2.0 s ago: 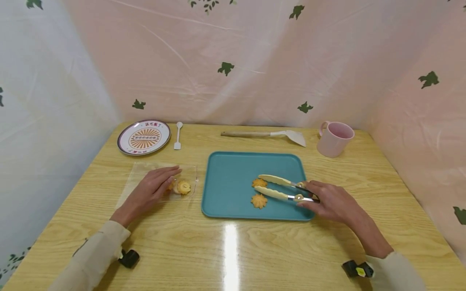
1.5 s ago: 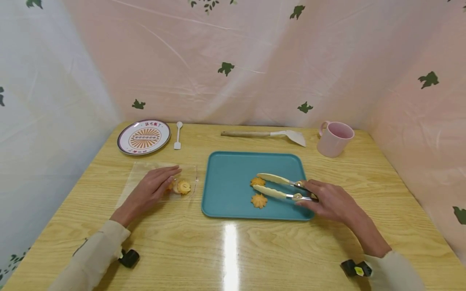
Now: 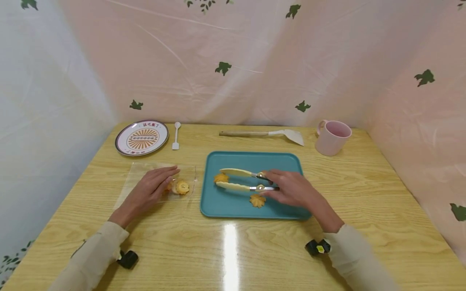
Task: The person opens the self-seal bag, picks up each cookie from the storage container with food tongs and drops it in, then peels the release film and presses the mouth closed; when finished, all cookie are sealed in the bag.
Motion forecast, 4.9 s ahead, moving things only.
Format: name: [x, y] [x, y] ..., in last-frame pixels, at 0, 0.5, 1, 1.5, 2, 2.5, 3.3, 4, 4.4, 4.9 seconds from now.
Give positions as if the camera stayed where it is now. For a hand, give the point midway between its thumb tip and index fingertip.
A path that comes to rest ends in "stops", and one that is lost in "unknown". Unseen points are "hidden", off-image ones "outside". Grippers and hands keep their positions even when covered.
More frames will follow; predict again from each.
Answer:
metal tongs with yellow tips: [258, 182] [245, 181] [235, 181] [226, 181] [218, 180] [214, 180] [210, 180] [208, 180] [211, 179] [227, 180]
flower-shaped golden cookie: [221, 179] [208, 181] [198, 181] [189, 182] [183, 181] [180, 181] [177, 181] [174, 181] [174, 181] hidden
right hand: [261, 186] [248, 185] [237, 184] [229, 183] [221, 182] [218, 182] [213, 184] [211, 184] [214, 185] [230, 182]

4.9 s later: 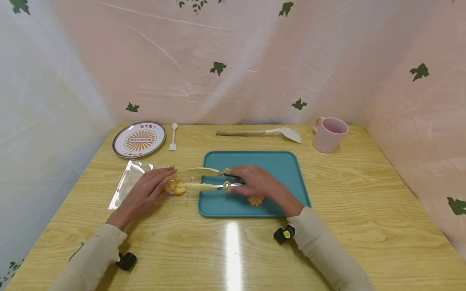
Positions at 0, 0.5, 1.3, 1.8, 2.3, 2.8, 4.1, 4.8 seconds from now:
metal tongs with yellow tips: [225, 179] [247, 180] [277, 190] [288, 195] [294, 200] [297, 202] [295, 203] [293, 199]
right hand: [228, 181] [253, 189] [281, 196] [291, 201] [297, 205] [298, 207] [298, 206] [295, 204]

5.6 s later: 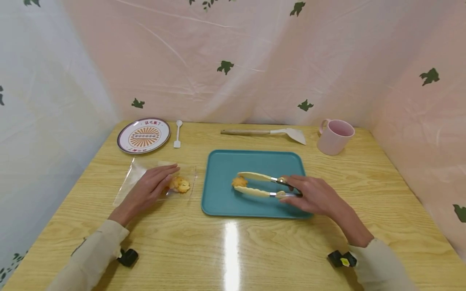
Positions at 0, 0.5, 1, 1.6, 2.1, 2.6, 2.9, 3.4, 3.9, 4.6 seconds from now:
metal tongs with yellow tips: [279, 188] [270, 183] [260, 179] [251, 178] [242, 178] [233, 179] [228, 180] [225, 180] [222, 180] [218, 181]
flower-shaped golden cookie: [240, 184] [232, 179] [223, 177] [214, 175] [205, 176] [197, 179] [190, 180] [189, 180] [186, 181] [182, 181]
right hand: [283, 194] [274, 187] [264, 186] [255, 183] [245, 182] [235, 182] [230, 182] [228, 182] [225, 183] [221, 184]

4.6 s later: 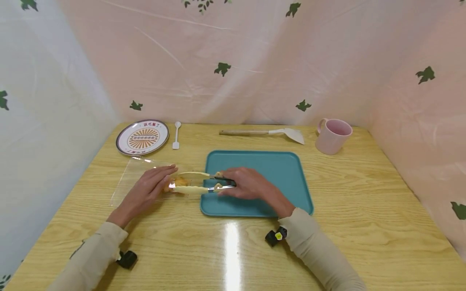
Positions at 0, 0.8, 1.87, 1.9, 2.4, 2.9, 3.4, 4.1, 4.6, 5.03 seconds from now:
metal tongs with yellow tips: [216, 182] [213, 181] [207, 180] [207, 180] [205, 180] [204, 180] [202, 180] [208, 180] [219, 181] [233, 179]
right hand: [220, 184] [215, 183] [209, 183] [209, 183] [209, 187] [210, 188] [208, 187] [211, 183] [222, 182] [237, 187]

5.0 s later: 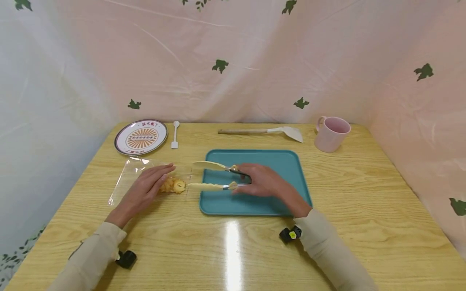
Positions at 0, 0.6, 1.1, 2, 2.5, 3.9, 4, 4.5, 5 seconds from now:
metal tongs with yellow tips: [232, 178] [261, 176] [290, 176] [335, 186] [346, 191] [352, 200] stops
right hand: [237, 186] [264, 185] [293, 186] [334, 195] [344, 199] [354, 204] stops

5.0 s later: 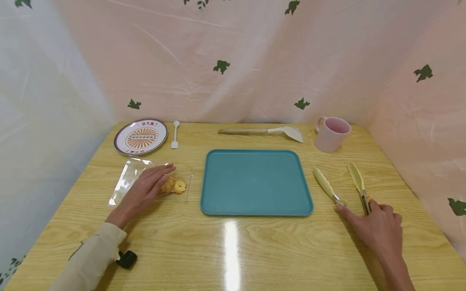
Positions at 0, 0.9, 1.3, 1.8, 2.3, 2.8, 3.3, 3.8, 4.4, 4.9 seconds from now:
left hand: [172, 173] [171, 173] [171, 174] [171, 173] [172, 173] [171, 174] [171, 170] [181, 161] [187, 163] [183, 161]
right hand: [357, 204] [295, 188] [231, 198] [192, 200] [181, 197] [175, 199] stops

